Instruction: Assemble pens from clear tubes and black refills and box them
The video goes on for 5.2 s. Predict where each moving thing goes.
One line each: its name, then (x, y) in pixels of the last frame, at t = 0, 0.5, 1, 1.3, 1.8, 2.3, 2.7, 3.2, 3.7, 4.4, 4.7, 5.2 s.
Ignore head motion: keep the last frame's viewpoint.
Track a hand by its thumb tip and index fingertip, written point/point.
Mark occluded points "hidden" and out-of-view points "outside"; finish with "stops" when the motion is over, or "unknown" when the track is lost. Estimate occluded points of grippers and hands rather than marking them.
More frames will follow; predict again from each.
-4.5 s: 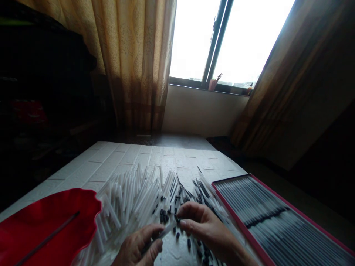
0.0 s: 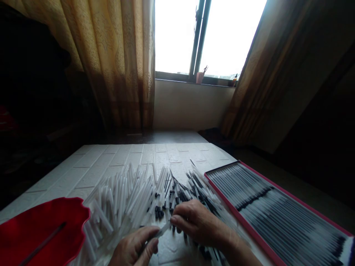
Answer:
clear pen tube: (162, 231) (163, 229) (164, 229) (158, 231) (156, 235) (158, 225) (159, 226) (160, 228) (160, 227) (161, 229) stops
small black pen tip: hidden (172, 219) (173, 206) (174, 198) outside hidden hidden hidden hidden hidden hidden hidden
right hand: (172, 220)/(177, 230) (174, 223)/(171, 227) (173, 216)/(186, 230) (176, 200)/(175, 203) (143, 179)/(139, 176) (180, 230)/(175, 227) (179, 224)/(175, 226) (175, 216)/(168, 217) (172, 217)/(166, 217) (167, 212)/(178, 231) (173, 219)/(167, 217) (167, 214)/(178, 229)

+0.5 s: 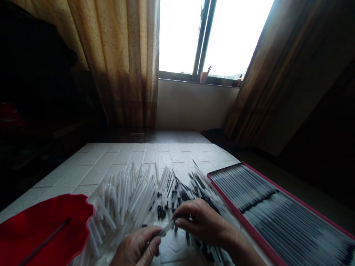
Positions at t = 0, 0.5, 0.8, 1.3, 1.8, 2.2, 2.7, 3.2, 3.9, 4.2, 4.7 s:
clear pen tube: (166, 229) (167, 229) (160, 231) (158, 234) (160, 224) (162, 226) (162, 227) (162, 226) (163, 229) stops
small black pen tip: (174, 219) (176, 206) (177, 198) outside hidden hidden hidden hidden hidden hidden hidden
left hand: (159, 241)/(166, 239) (159, 238)/(166, 238) (158, 234)/(165, 239) (157, 239)/(164, 241) (156, 234)/(160, 236) (157, 236)/(161, 236) (157, 238)/(163, 234) stops
right hand: (176, 223)/(174, 227) (175, 216)/(189, 231) (178, 200)/(178, 203) (147, 178)/(143, 176) (183, 230)/(177, 227) (182, 225)/(177, 226) (178, 216)/(171, 217) (175, 217)/(168, 217) (170, 212)/(181, 232) (175, 219)/(170, 217) (170, 214)/(180, 229)

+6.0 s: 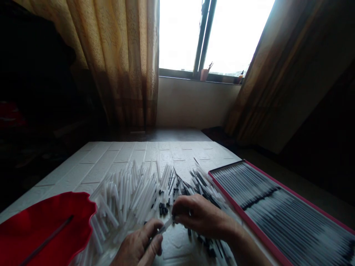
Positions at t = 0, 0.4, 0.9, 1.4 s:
right hand: (178, 219)/(174, 219) (173, 211)/(181, 226) (176, 215)/(177, 221) (176, 214)/(176, 219)

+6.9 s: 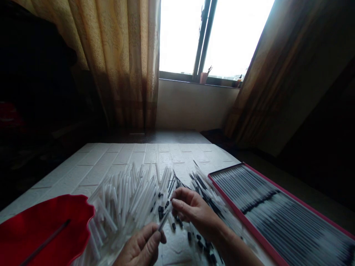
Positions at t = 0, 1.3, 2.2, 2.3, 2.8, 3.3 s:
clear pen tube: (164, 220) (174, 236) (165, 225) stops
left hand: (160, 233)/(163, 245) (171, 246)/outside (164, 235)/(157, 259) (164, 235)/(157, 259) (164, 234)/(157, 257) (163, 231)/(156, 254)
right hand: (171, 200)/(173, 203) (176, 183)/(164, 203) (171, 204)/(182, 219) stops

